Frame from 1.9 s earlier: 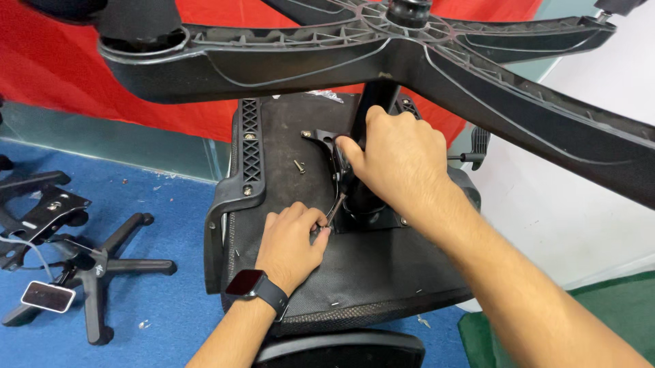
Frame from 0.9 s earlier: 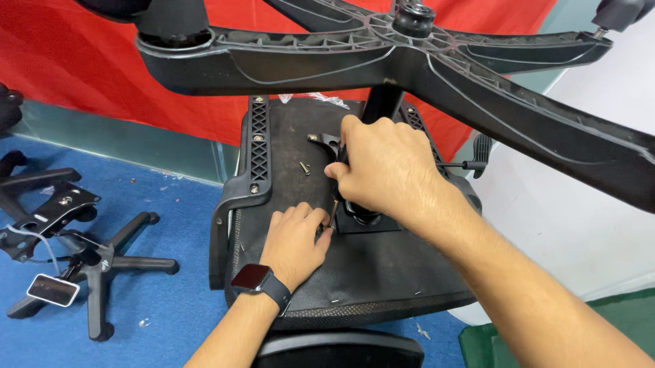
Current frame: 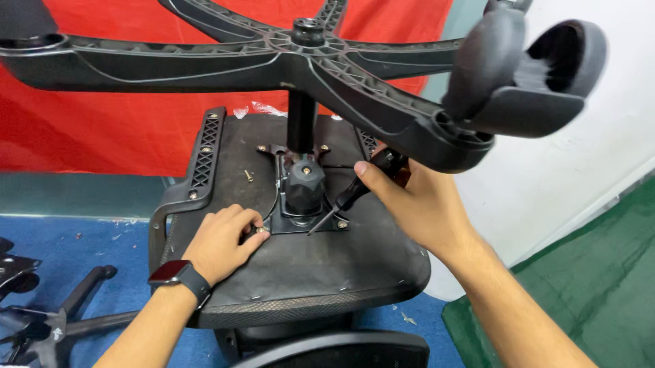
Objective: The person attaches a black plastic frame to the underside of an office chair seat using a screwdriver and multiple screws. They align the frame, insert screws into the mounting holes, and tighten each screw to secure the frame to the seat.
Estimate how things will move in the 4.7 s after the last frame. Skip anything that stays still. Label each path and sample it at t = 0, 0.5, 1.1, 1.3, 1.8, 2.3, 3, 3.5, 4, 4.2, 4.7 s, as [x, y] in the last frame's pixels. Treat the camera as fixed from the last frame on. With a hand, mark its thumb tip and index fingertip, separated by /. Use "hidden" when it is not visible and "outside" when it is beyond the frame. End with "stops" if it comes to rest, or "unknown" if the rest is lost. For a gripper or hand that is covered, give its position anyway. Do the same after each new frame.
black-handled screwdriver: [356, 190] [385, 200] [326, 197] [317, 194] [303, 197] [303, 196] [301, 193] [301, 195] [302, 190] [297, 193] [293, 195]
black office chair with armrests and wheeled base: [302, 184] [290, 190] [270, 195] stops
left hand: [265, 235]/[257, 230] [235, 228]/[232, 219] [297, 235]/[298, 229] [302, 232]/[297, 230] [300, 231]/[297, 227] [299, 232]/[295, 229] stops
right hand: [359, 168]/[374, 160] [390, 174]/[404, 169] [323, 172]/[329, 156] [313, 168]/[319, 154] [294, 178]/[298, 156] [304, 173]/[298, 148] [291, 166]/[296, 150] [293, 175]/[284, 140] [296, 155]/[307, 146] [291, 160]/[298, 159] [294, 170]/[300, 171]

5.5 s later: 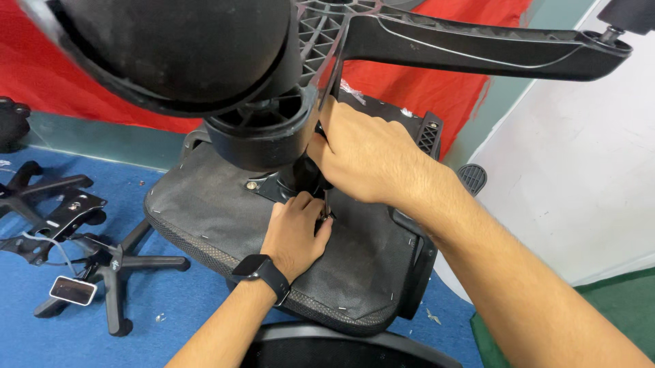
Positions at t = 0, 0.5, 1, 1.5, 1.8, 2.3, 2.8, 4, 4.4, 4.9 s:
black-handled screwdriver: [326, 182] [330, 177] [327, 173] [325, 177] [321, 179] [329, 173] [340, 171] [469, 176] [479, 178] [485, 170]
black office chair with armrests and wheeled base: [304, 174] [304, 174] [304, 174] [304, 174] [304, 174] [304, 174] [304, 174] [321, 154] [313, 146] [290, 147]
left hand: [329, 219]/[324, 212] [328, 218]/[322, 210] [327, 220]/[321, 213] [330, 220]/[322, 214] [328, 218]/[321, 213] [328, 217]/[322, 211] [331, 215]/[325, 208] [302, 215]/[289, 202] [281, 204]/[274, 194] [246, 203]/[237, 188]
right hand: [323, 141]/[331, 130] [319, 137]/[329, 125] [319, 124]/[336, 127] [317, 128]/[338, 135] [313, 132]/[330, 130] [316, 121]/[327, 107] [331, 139]/[357, 122] [497, 141]/[503, 148] [510, 141]/[514, 147] [531, 130]/[540, 138]

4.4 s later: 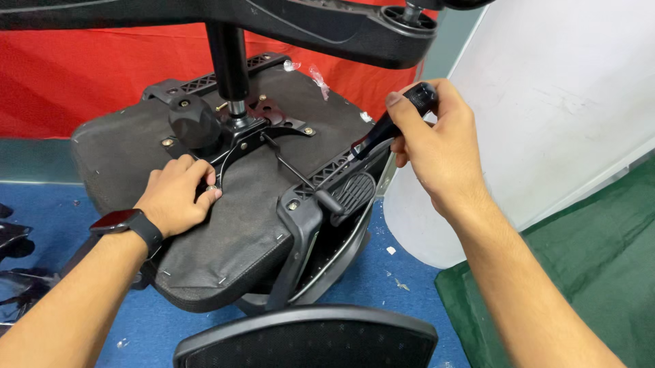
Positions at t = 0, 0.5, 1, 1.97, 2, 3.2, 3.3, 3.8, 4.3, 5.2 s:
black-handled screwdriver: [377, 135] [378, 126] [345, 143] [349, 154] [350, 153] [375, 142] [375, 145] [378, 147] [377, 147] [369, 144]
black office chair with armrests and wheeled base: [237, 131] [219, 136] [213, 130] [209, 128] [209, 128] [209, 128] [209, 128] [224, 134] [225, 128] [225, 128]
left hand: [218, 193]/[209, 185] [184, 198]/[172, 185] [164, 180]/[156, 167] [165, 183]/[148, 169] [167, 184]/[148, 170] [178, 182]/[162, 169] [177, 180]/[162, 171] [344, 221]/[330, 185] [348, 209]/[334, 180] [349, 210]/[333, 178]
right hand: [392, 96]/[402, 103] [403, 82]/[416, 90] [353, 111]/[372, 110] [365, 127]/[379, 126] [369, 125]/[383, 124] [387, 116]/[391, 100] [387, 117]/[393, 102] [389, 118]/[397, 103] [388, 117]/[395, 102] [378, 116]/[380, 102]

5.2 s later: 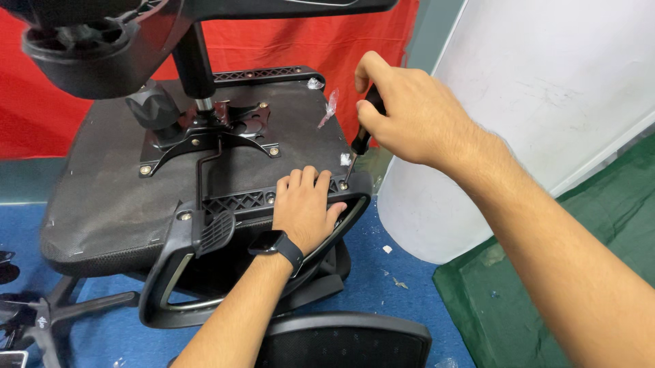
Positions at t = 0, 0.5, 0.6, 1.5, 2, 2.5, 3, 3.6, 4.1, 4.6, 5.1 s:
black-handled screwdriver: [362, 135] [358, 130] [357, 132] [349, 132] [352, 132] [353, 134] [353, 141] [338, 122] [300, 119] [307, 109] [310, 117]
black office chair with armrests and wheeled base: [206, 127] [206, 127] [206, 127] [206, 127] [206, 127] [206, 127] [216, 124] [233, 124] [230, 120] [231, 116] [237, 120]
left hand: [344, 207]/[326, 175] [337, 220]/[324, 175] [338, 219]/[324, 174] [339, 219]/[326, 174] [339, 219]/[326, 175] [337, 221]/[323, 176] [333, 227]/[323, 184] [323, 243]/[324, 194] [320, 243]/[323, 199] [312, 251]/[323, 214] [316, 257]/[328, 222]
right hand: [370, 105]/[372, 89] [348, 110]/[362, 85] [346, 113]/[374, 97] [338, 100]/[349, 96] [334, 96]/[345, 86] [347, 106]/[347, 99] [340, 115]/[364, 96] [340, 102]/[356, 74] [299, 108]/[307, 81] [312, 97]/[313, 70] [313, 100]/[314, 75]

